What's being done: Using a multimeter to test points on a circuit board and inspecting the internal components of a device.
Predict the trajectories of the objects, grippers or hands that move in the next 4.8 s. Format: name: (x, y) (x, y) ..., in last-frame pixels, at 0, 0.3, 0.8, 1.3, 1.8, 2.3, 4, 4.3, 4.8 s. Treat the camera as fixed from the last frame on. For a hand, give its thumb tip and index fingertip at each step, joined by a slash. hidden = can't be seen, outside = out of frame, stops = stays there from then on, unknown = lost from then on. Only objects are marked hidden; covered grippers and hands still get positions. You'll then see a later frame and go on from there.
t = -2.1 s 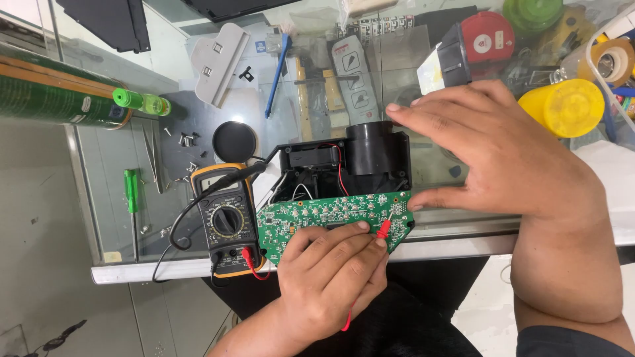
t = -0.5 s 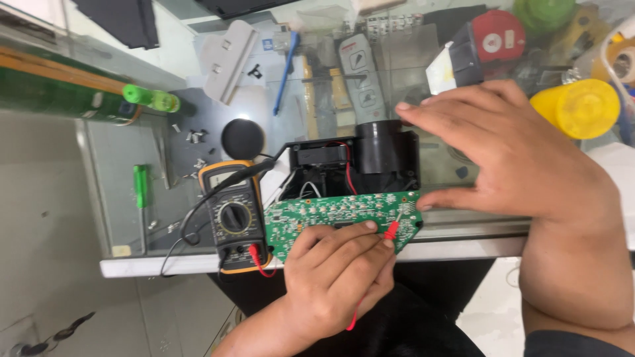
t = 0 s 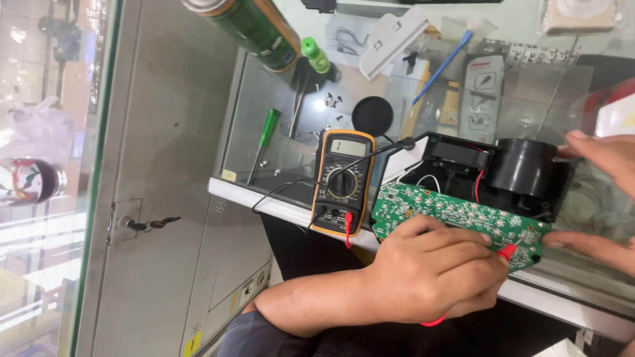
red multimeter probe: (503, 256) (495, 257) (504, 257) (529, 254) (529, 253) (527, 253) (507, 326) (537, 338) (596, 174)
left hand: (503, 264)/(492, 272) (499, 266)/(488, 271) (501, 264)/(494, 272) (513, 261)/(509, 269) (511, 259)/(508, 270) (506, 257)/(506, 269) (496, 332)/(527, 320) (489, 332)/(545, 322) outside

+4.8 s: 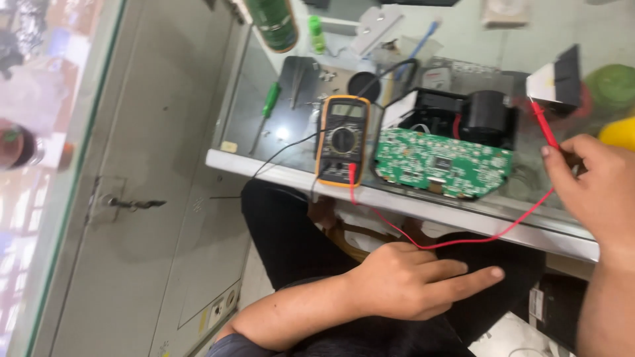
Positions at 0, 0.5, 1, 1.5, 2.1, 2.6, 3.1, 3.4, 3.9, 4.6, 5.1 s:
red multimeter probe: (545, 127) (527, 146) stops
left hand: (451, 283)/(493, 274) (321, 207)/(331, 201) (349, 133)/(338, 141) (350, 134)/(334, 143) (346, 136)/(335, 141) (320, 128)/(316, 131) (352, 139)/(333, 137) (328, 138)/(337, 145) (334, 141)/(343, 138) (323, 147)/(336, 152) (326, 150)/(305, 147)
right hand: (549, 148)/(558, 162) (561, 197)/(562, 173) (357, 225)/(363, 187) (354, 221)/(357, 187) (357, 218)/(357, 185) (359, 215)/(358, 185) (360, 215)/(357, 186) (361, 214)/(357, 186) (360, 213)/(358, 185) (360, 212)/(358, 184) (368, 231)/(361, 203)

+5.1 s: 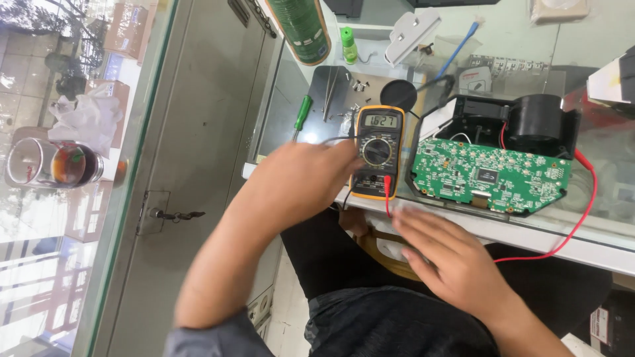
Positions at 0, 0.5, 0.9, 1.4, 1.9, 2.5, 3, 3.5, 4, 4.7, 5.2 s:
left hand: (356, 168)/(335, 165) (335, 181)/(342, 168) (332, 175)/(341, 162) (334, 173)/(345, 161) (326, 179)/(345, 159) (323, 178)/(340, 157) (324, 178)/(340, 156) (323, 177)/(340, 157) (326, 178)/(344, 157) (332, 183)/(345, 167) (362, 201)/(375, 190)
right hand: (401, 251)/(393, 222) (415, 149)/(407, 169) (412, 160)/(412, 159) (425, 167)/(425, 158) (375, 153)/(391, 158) (369, 147)/(387, 153) (383, 149)/(393, 161) (376, 158)/(389, 158) (388, 154)/(393, 161) (629, 199)/(607, 188) (594, 164)/(610, 159)

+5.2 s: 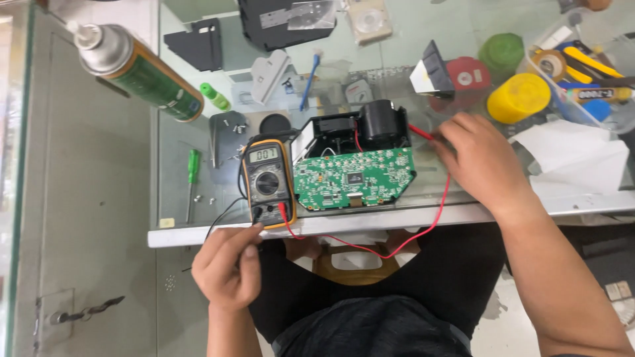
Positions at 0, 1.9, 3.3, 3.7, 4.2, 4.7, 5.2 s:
red multimeter probe: (425, 135) hidden (430, 134) (436, 136) (438, 137) (443, 124) (435, 133)
black multimeter probe: (276, 136) (278, 124) (275, 123) (276, 123) (277, 123) (276, 128) (275, 129)
left hand: (245, 241)/(258, 226) (289, 130)/(296, 123) (290, 128)/(271, 148) (290, 128)/(299, 124) stops

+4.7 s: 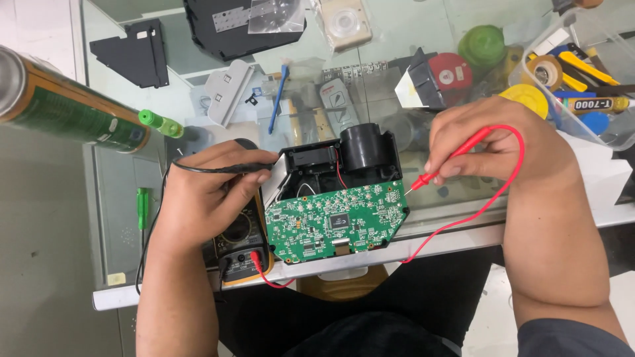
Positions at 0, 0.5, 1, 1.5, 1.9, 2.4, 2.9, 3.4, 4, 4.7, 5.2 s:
red multimeter probe: (449, 160) (440, 171) (438, 170) (438, 171) (440, 171) (442, 171) (443, 170) (446, 173) (446, 171) (454, 172) (447, 204)
black multimeter probe: (245, 168) (246, 167) (247, 166) (248, 167) (248, 164) (247, 166) (249, 166) (253, 155) (277, 131) (248, 169) (242, 183)
left hand: (263, 171)/(272, 161) (264, 168)/(272, 160) (264, 169)/(272, 159) (265, 170)/(273, 159) (265, 168)/(273, 159) (266, 169)/(274, 156) (267, 168)/(276, 156) (269, 164)/(268, 169) (277, 153)/(287, 138) (280, 220)/(257, 171) (343, 318)/(346, 286)
right hand: (439, 174)/(427, 172) (426, 193)/(417, 186) (425, 191)/(417, 186) (426, 193)/(416, 186) (432, 193)/(416, 188) (434, 192)/(417, 187) (434, 190)/(417, 186) (434, 195)/(423, 189) (432, 194)/(422, 187) (441, 193)/(430, 186) (438, 239)/(431, 218)

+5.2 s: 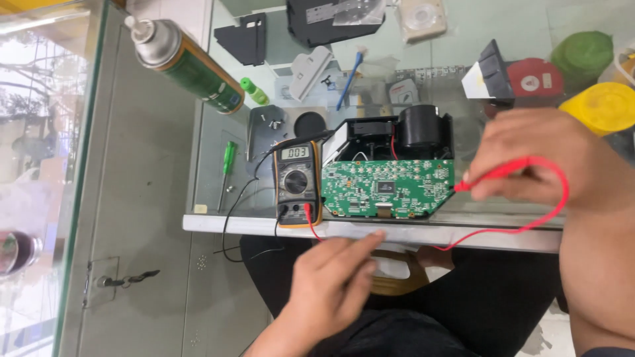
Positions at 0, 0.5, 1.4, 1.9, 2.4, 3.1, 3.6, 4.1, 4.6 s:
red multimeter probe: (486, 177) (405, 291) (386, 235) (386, 230) (404, 235) (415, 231) (428, 257) (419, 242) (421, 242)
left hand: (369, 263)/(377, 235) (421, 306)/(422, 227) (395, 236)/(405, 221) (393, 229)/(402, 215) (418, 224)/(420, 223) (422, 225)/(423, 225) (426, 272)/(427, 267) (420, 251)/(426, 247) (421, 247)/(427, 244)
right hand: (471, 207)/(469, 190) (410, 266)/(441, 281) (465, 153)/(447, 89) (450, 197)/(435, 93) (451, 207)/(431, 94) (454, 208)/(439, 92) (461, 207)/(444, 90) (461, 205)/(445, 96) (463, 196)/(443, 109)

